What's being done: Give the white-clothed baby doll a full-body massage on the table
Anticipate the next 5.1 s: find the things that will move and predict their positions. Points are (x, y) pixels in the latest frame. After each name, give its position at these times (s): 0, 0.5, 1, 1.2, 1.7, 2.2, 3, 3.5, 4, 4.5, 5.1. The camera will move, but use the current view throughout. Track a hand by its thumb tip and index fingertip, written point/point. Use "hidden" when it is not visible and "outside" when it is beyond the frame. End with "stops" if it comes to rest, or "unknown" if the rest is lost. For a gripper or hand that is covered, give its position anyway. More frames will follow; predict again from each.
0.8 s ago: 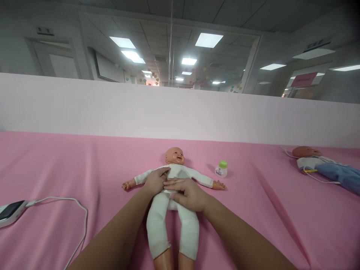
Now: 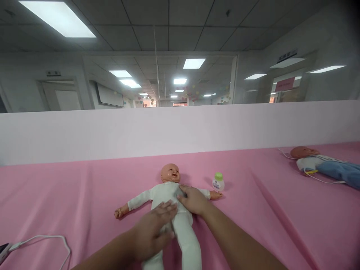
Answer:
left hand: (171, 229)/(178, 206) (167, 191)/(169, 184) (162, 189)/(165, 183) (163, 191)/(165, 184) (165, 194)/(168, 185) (174, 197)/(178, 190) (164, 191)/(164, 184) (165, 192)/(165, 183) (171, 201)/(176, 191) (175, 204)/(181, 198) (164, 191)/(162, 183)
right hand: (178, 197)/(176, 186) (177, 197)/(176, 185) (162, 222)/(153, 219) (166, 210)/(162, 198) (180, 191)/(179, 185) (180, 193)/(179, 186) (165, 210)/(160, 201) (174, 195)/(177, 184) (176, 195)/(178, 183) stops

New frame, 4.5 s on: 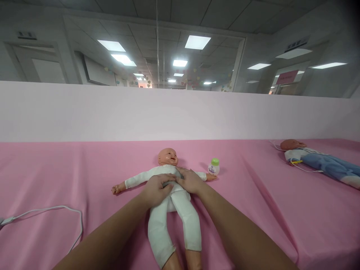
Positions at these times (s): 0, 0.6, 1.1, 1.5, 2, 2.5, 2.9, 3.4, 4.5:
left hand: (172, 185)/(178, 180) (160, 174)/(158, 166) (160, 173)/(159, 167) (160, 174)/(159, 168) (165, 179)/(167, 170) (171, 181)/(175, 173) (169, 181)/(176, 174) unknown
right hand: (174, 177)/(173, 168) (174, 178)/(173, 168) (169, 184)/(166, 175) (171, 179)/(171, 170) (173, 177)/(173, 168) (176, 177)/(173, 169) (169, 188)/(162, 181) (172, 178)/(172, 168) (176, 175)/(175, 167)

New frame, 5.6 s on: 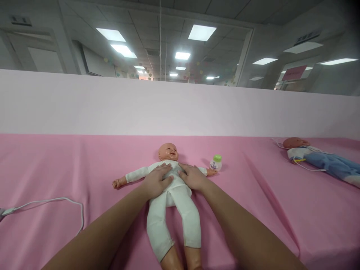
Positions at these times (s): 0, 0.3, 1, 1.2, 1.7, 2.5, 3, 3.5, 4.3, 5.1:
left hand: (173, 177)/(172, 167) (173, 177)/(172, 167) (171, 175)/(168, 165) (171, 175)/(168, 165) (170, 174)/(169, 165) (173, 180)/(179, 171) (165, 171)/(163, 162) (164, 171)/(164, 163) (142, 172)/(139, 165) (134, 175)/(128, 167)
right hand: (178, 171)/(177, 163) (178, 172)/(177, 163) (179, 171)/(179, 164) (179, 171)/(177, 165) (171, 176)/(170, 165) (180, 169)/(180, 169) (177, 173)/(174, 173) (174, 173)/(175, 164) (196, 174)/(199, 174) (203, 177)/(201, 174)

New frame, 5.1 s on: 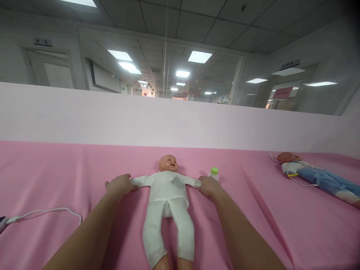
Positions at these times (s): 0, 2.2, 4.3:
left hand: (136, 186)/(130, 178) (130, 174)/(131, 171) (132, 179)/(131, 172)
right hand: (202, 189)/(201, 187) (199, 170)/(198, 175) (199, 173)/(198, 174)

